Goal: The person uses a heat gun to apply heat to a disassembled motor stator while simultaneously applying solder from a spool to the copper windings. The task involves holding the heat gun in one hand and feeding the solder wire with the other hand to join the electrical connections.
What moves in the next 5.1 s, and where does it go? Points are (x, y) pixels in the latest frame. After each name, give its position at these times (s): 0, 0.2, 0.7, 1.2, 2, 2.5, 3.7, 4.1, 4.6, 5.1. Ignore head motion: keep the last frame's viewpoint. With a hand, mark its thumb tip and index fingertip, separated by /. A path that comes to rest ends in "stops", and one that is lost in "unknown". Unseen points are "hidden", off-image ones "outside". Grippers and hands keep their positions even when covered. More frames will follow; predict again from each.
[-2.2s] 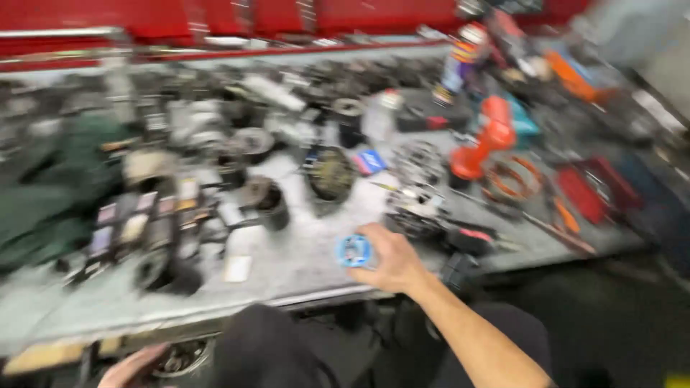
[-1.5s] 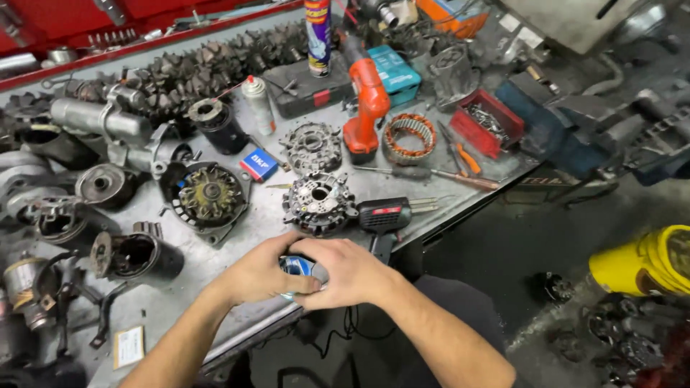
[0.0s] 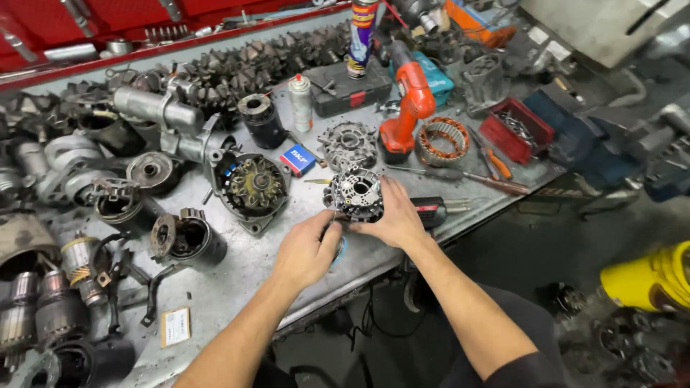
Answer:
blue solder wire spool: (336, 248) (328, 240) (327, 239) (316, 243) hidden hidden (310, 263) (308, 252) (316, 251) hidden
black soldering gun: (427, 213) (427, 213) (422, 212) (422, 216) (508, 269) (492, 273) (456, 270) (456, 269) (450, 266) (451, 265)
stator with silver rectifier plate: (356, 196) (346, 199) (334, 209) (333, 206) (327, 204) (341, 203) (339, 194) stops
left hand: (337, 226)/(340, 217) (329, 224)/(326, 211) (330, 212)/(325, 199) (324, 233)/(317, 223) (328, 226)/(294, 216) (328, 224)/(306, 206) (317, 241)/(314, 237) (316, 242)/(312, 240) (321, 242)/(317, 243) (325, 242)/(318, 250)
right hand: (354, 230)/(381, 176) (344, 233)/(370, 179) (406, 222)/(460, 199) (412, 244)/(447, 224) (480, 304)/(458, 245) (457, 315)/(451, 250) (448, 309)/(434, 268) (446, 308)/(433, 264) stops

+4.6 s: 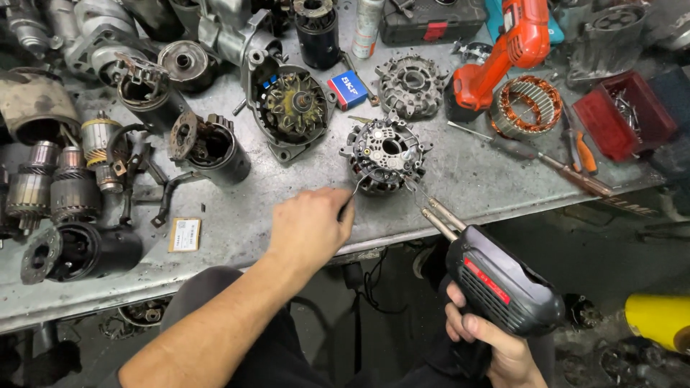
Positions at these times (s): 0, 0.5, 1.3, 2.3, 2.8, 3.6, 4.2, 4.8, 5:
black soldering gun: (499, 283) (500, 281) (504, 282) (502, 276) (504, 276) (504, 273) stops
right hand: (468, 324)/(465, 268) (470, 320)/(465, 270) (475, 319)/(481, 250) (478, 316)/(467, 266) (478, 315)/(475, 243) (481, 312)/(468, 264) (484, 311)/(469, 264) (484, 311)/(475, 251) (487, 308)/(471, 259)

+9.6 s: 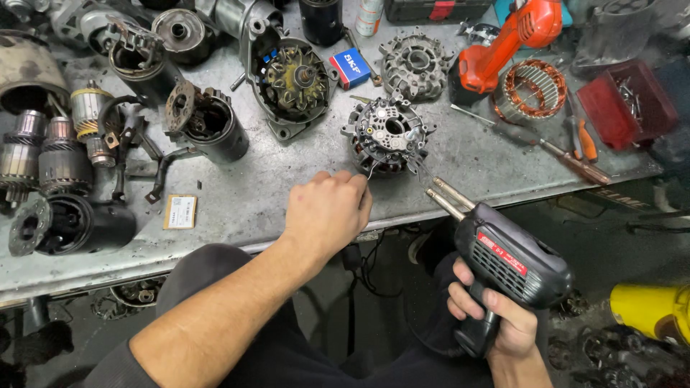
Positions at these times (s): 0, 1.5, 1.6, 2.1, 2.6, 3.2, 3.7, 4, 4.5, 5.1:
black soldering gun: hidden (511, 256) (510, 256) (512, 256) (511, 256) (514, 257) (517, 259) (513, 256) (511, 256) (539, 266)
left hand: (362, 193)/(352, 199) (365, 193)/(353, 198) (365, 193)/(354, 198) (366, 193)/(355, 196) (366, 193)/(354, 198) (368, 191)/(356, 196) (364, 183)/(357, 176) (365, 185)/(358, 178) stops

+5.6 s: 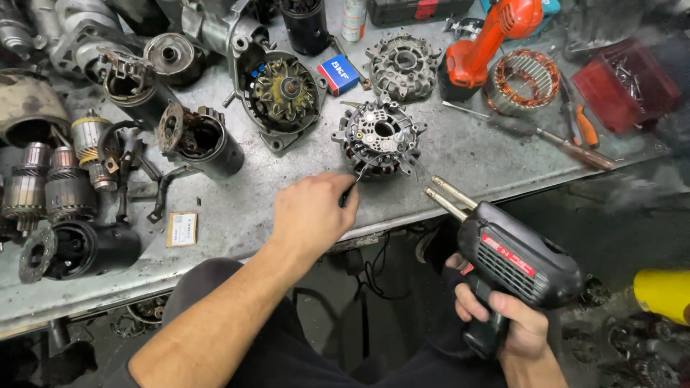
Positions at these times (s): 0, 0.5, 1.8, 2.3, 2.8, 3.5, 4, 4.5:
black soldering gun: (515, 259) (508, 255) (508, 255) (507, 254) (510, 256) (508, 257) (543, 263) (549, 265)
left hand: (356, 191)/(349, 187) (359, 191)/(352, 192) (361, 192)/(351, 196) (362, 190)/(353, 193) (361, 189)/(350, 193) (359, 189)/(351, 191) (359, 197)/(352, 191) (362, 209)/(357, 204)
right hand: (500, 298)/(470, 251) (485, 293)/(473, 225) (492, 291)/(463, 244) (492, 292)/(462, 245) (494, 294)/(465, 243) (489, 295)/(465, 240) (533, 310)/(489, 267) (540, 309)/(495, 264)

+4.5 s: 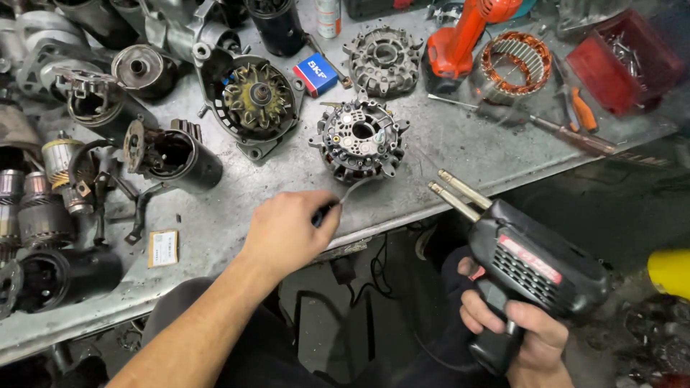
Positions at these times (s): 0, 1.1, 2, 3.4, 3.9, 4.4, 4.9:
blue solder wire spool: (320, 217) (319, 209) (323, 206) (298, 204) (301, 206) (303, 205) (276, 186)
black soldering gun: (533, 264) (486, 255) (489, 255) (489, 254) (488, 252) (490, 251) (503, 255)
left hand: (340, 219)/(337, 213) (332, 201)/(328, 199) (334, 200)/(329, 201) (312, 190)/(311, 188) (315, 193)/(315, 189) (317, 194)/(314, 190) (294, 181)/(291, 179)
right hand: (525, 311)/(480, 265) (467, 301)/(451, 226) (467, 297)/(450, 239) (472, 297)/(452, 244) (470, 295)/(449, 242) (472, 295)/(450, 244) (495, 303)/(456, 261)

